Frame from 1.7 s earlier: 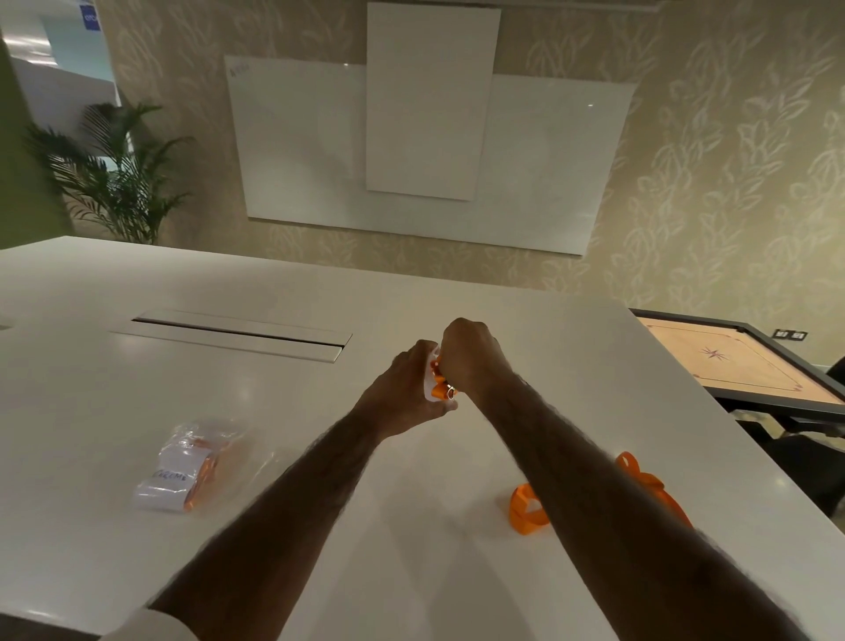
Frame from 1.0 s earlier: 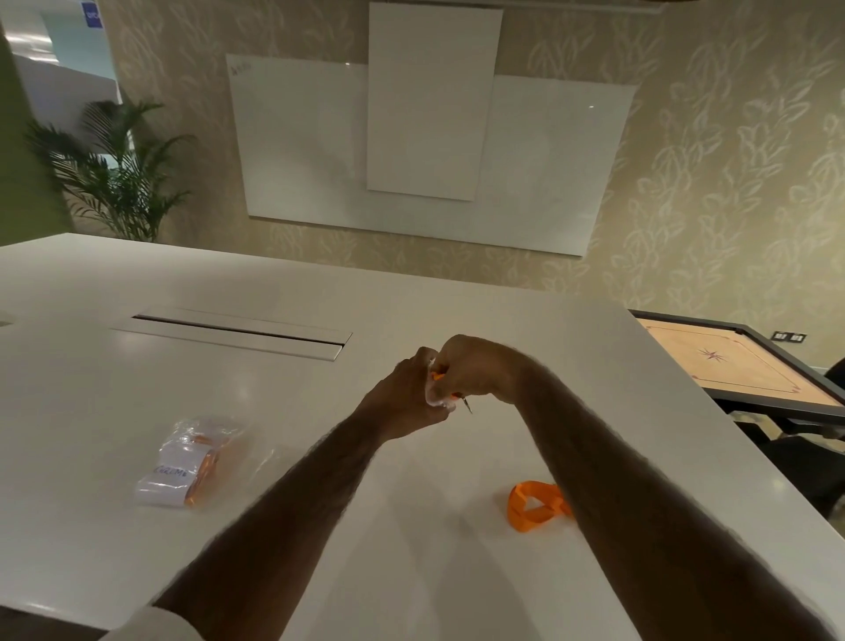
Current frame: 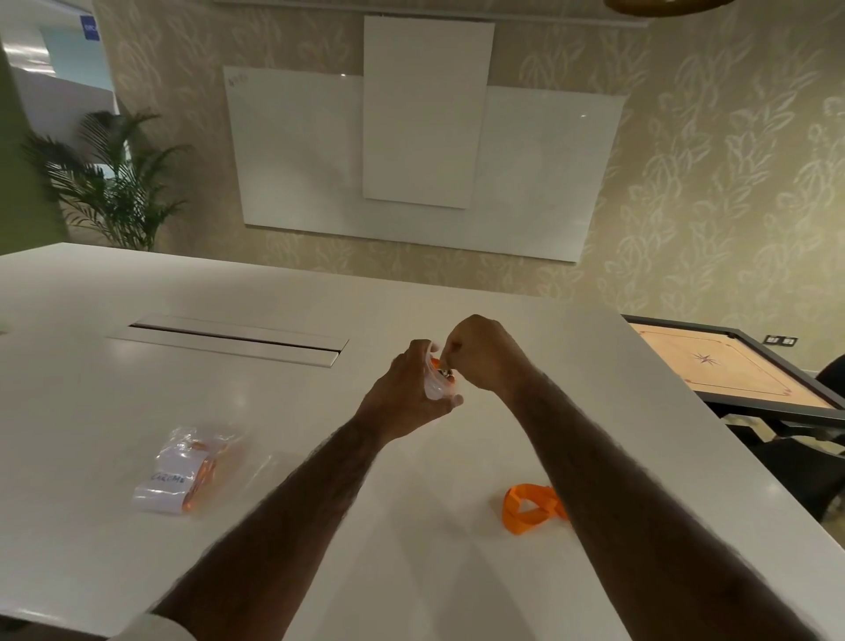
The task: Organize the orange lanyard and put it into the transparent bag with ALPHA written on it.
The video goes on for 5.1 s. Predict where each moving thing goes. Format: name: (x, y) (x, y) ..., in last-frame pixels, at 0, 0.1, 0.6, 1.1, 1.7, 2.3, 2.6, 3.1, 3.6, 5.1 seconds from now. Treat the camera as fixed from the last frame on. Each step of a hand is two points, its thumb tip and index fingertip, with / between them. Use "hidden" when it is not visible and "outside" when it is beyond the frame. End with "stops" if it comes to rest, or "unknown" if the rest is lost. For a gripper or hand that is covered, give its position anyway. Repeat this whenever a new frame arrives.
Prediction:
transparent bag with ALPHA card: (438, 378) (441, 379) (439, 374) (441, 400) (456, 417) (458, 422) (471, 436) (474, 435) (473, 429) (454, 424)
orange lanyard: (441, 367) (441, 361) (454, 389) (465, 415) (480, 425) (480, 433) hidden hidden hidden (481, 434)
left hand: (465, 401)/(437, 352) (471, 399)/(444, 352) (469, 397)/(434, 341) (437, 366)/(436, 359) (442, 392)/(431, 389) (453, 391)/(457, 393) (447, 405)/(447, 409) (453, 415)/(449, 402) (452, 405)/(438, 405) (461, 385)/(456, 388)
right hand: (455, 357)/(454, 366) (452, 357)/(456, 367) (457, 377)/(460, 381) (473, 380)/(470, 372) (473, 381)/(470, 386) (471, 391)/(468, 394) (474, 397)/(468, 399) (482, 393)/(468, 380) (482, 388)/(476, 386) (472, 388)/(473, 388)

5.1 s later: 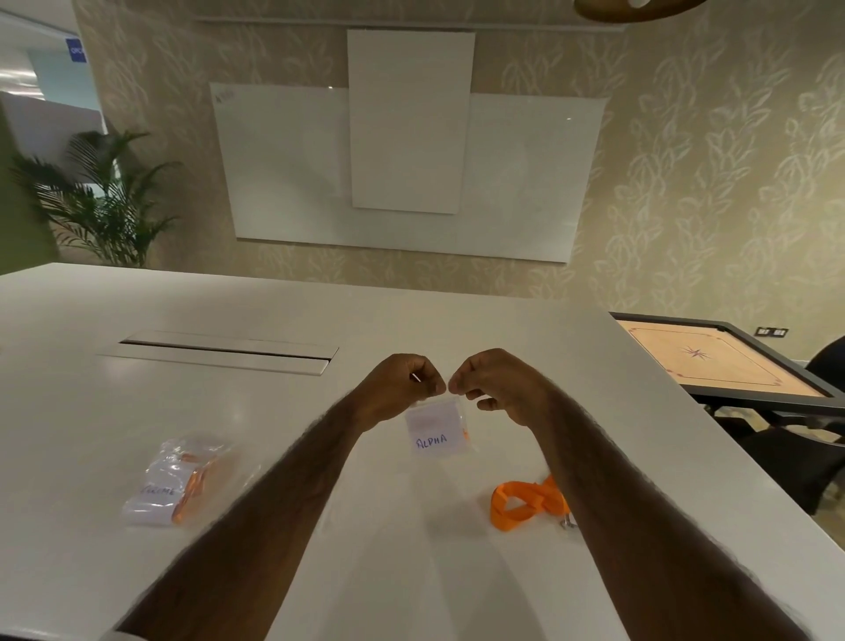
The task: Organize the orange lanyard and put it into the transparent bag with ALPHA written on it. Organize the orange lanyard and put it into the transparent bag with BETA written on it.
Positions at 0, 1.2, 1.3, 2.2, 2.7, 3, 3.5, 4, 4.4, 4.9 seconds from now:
transparent bag with ALPHA card: (437, 424) (442, 419) (442, 417) (221, 458) (177, 460) (183, 467) (182, 473) (180, 481) (143, 495) (91, 514)
left hand: (443, 386)/(438, 389) (418, 387)/(410, 391) (414, 385)/(404, 390) (190, 416)/(199, 410) (155, 413)/(154, 402) (172, 412)/(173, 411) (170, 414)/(167, 422) (154, 433)/(145, 435) (135, 447)/(125, 446) (158, 433)/(139, 436)
right hand: (453, 389)/(454, 389) (467, 387)/(465, 386) (468, 386)/(467, 385) (262, 431)/(260, 426) (205, 442)/(209, 438) (209, 431)/(216, 431) (294, 430)/(295, 417) (303, 443)/(303, 440) (303, 445)/(302, 444) (306, 450)/(303, 454)

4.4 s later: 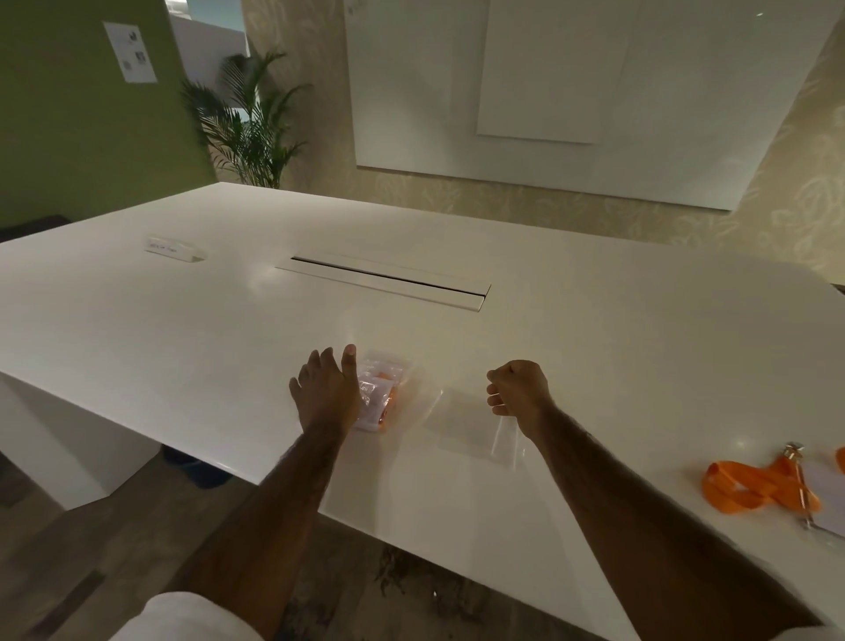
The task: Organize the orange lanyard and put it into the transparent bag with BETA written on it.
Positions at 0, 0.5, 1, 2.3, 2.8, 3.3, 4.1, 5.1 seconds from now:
transparent bag with ALPHA card: (343, 399) (305, 407) (326, 398) stops
orange lanyard: (753, 485) (753, 485) (753, 485) (753, 485) (753, 485) (753, 485) (743, 480) (784, 430)
BETA card in clear holder: (828, 502) (828, 502) (828, 502) outside outside (775, 427) (662, 488) hidden
left hand: (348, 357)/(333, 354) (362, 347)/(341, 347) (396, 350)/(375, 332) outside/(828, 458) (840, 412)/(819, 425) (685, 406)/(686, 400) (620, 444)/(601, 445) (807, 367)/(792, 358)
right hand: (495, 381)/(494, 380) (495, 386)/(493, 389) (535, 392)/(535, 401) outside outside (758, 427)/(749, 424) (800, 450)/(775, 440) (843, 357)/outside

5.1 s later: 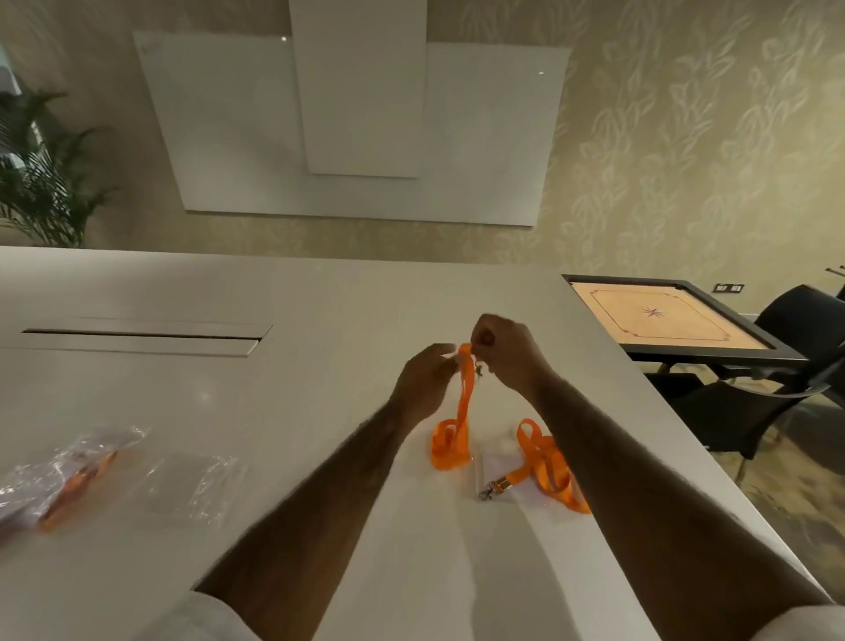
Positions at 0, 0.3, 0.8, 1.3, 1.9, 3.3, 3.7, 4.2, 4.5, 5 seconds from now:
orange lanyard: (456, 420) (473, 376) (444, 377) (437, 376) (471, 357) (462, 306) (440, 315) (475, 313) (469, 311) (457, 306)
left hand: (456, 364)/(454, 357) (465, 319)/(468, 329) (451, 298)/(457, 312) (450, 285)/(460, 299) (466, 310)/(470, 311) (468, 289)/(463, 290) (454, 285)/(436, 293) (458, 306)/(448, 309) (467, 307)/(463, 314) (463, 299)/(457, 303)
right hand: (480, 350)/(479, 350) (480, 299)/(472, 291) (456, 290)/(446, 281) (456, 279)/(446, 274) (511, 276)/(497, 264) (490, 296)/(481, 283) (461, 283)/(450, 285) (492, 279)/(484, 273) (484, 273)/(475, 262) (477, 285)/(467, 274)

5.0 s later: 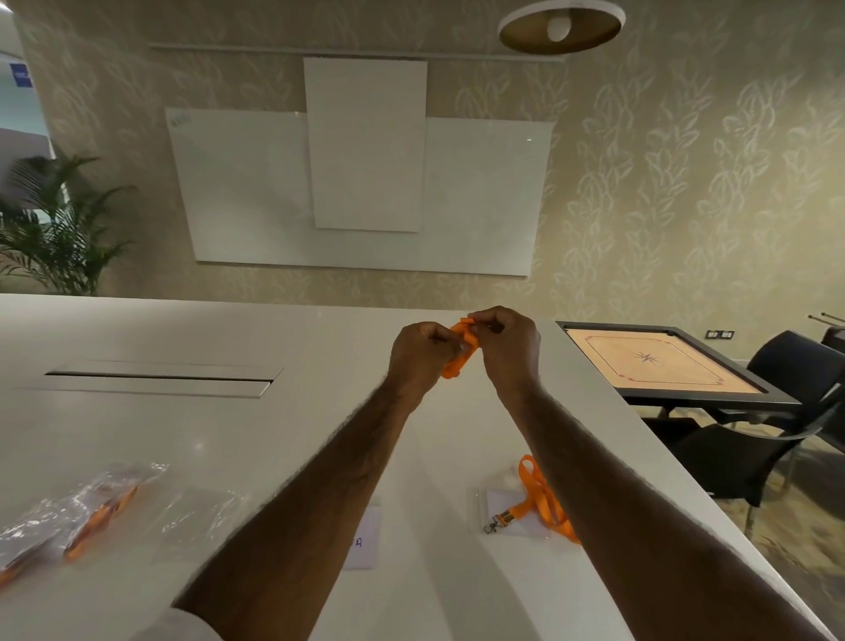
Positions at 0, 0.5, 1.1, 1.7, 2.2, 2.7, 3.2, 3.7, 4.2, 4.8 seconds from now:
orange lanyard: (461, 346) (432, 376) (391, 479) (388, 517) (400, 520) stops
small transparent bag: (197, 519) (197, 519) (197, 519) (197, 519) (197, 519) (197, 519) (226, 448) (342, 383) (418, 379) (416, 381)
left hand: (466, 340)/(461, 343) (433, 371)/(424, 375) (369, 457)/(368, 449) (300, 477)/(307, 457) (210, 499)/(216, 470) (218, 512)/(226, 482) (238, 433)/(250, 412) (344, 383)/(345, 383) (399, 375)/(407, 389) (432, 407)/(398, 340)
right hand: (478, 328)/(469, 318) (437, 372)/(434, 364) (400, 484)/(393, 488) (386, 491)/(388, 492) (272, 495)/(289, 465) (240, 524)/(254, 492) (258, 437)/(265, 443) (364, 394)/(360, 396) (420, 388)/(415, 400) (411, 383)/(417, 385)

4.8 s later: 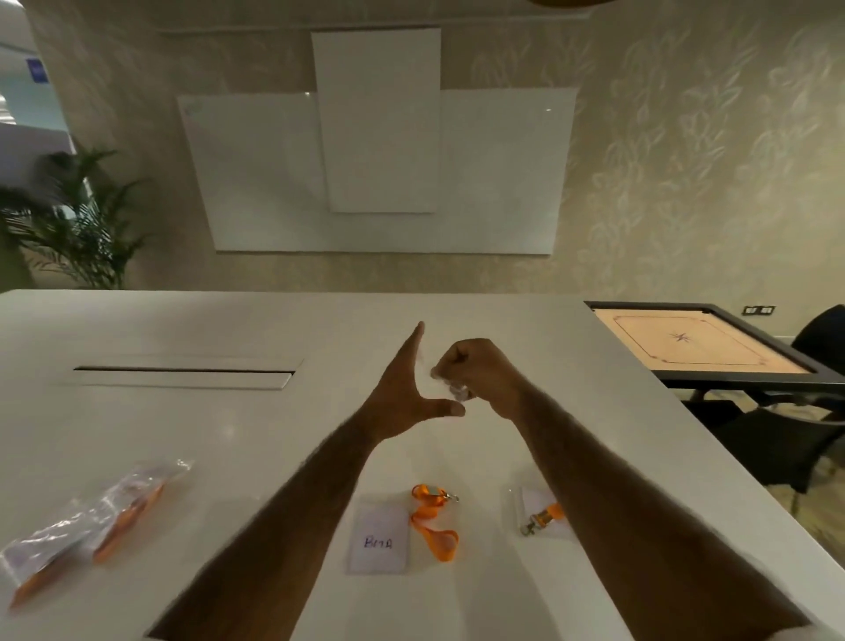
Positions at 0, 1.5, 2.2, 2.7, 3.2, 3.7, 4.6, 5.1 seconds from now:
BETA card in clear holder: (379, 538) (379, 538) (379, 538) (379, 538) (378, 540) (368, 513) (397, 338) (399, 342)
small transparent bag: (446, 378) (429, 370) (424, 366) (374, 378) (363, 378) (359, 380) (376, 358) (389, 364)
left hand: (464, 403)/(423, 331) (429, 379)/(437, 376) (452, 393)/(417, 333) (397, 394)/(368, 338) (392, 391)/(358, 331) (384, 396)/(350, 336) (398, 382)/(360, 311) (417, 388)/(376, 310)
right hand: (439, 377)/(445, 379) (448, 384)/(450, 382) (443, 361)/(433, 360) (402, 432)/(411, 423) (386, 538)/(393, 486) (379, 477)/(379, 462) (436, 327)/(427, 324) (433, 324)/(420, 321)

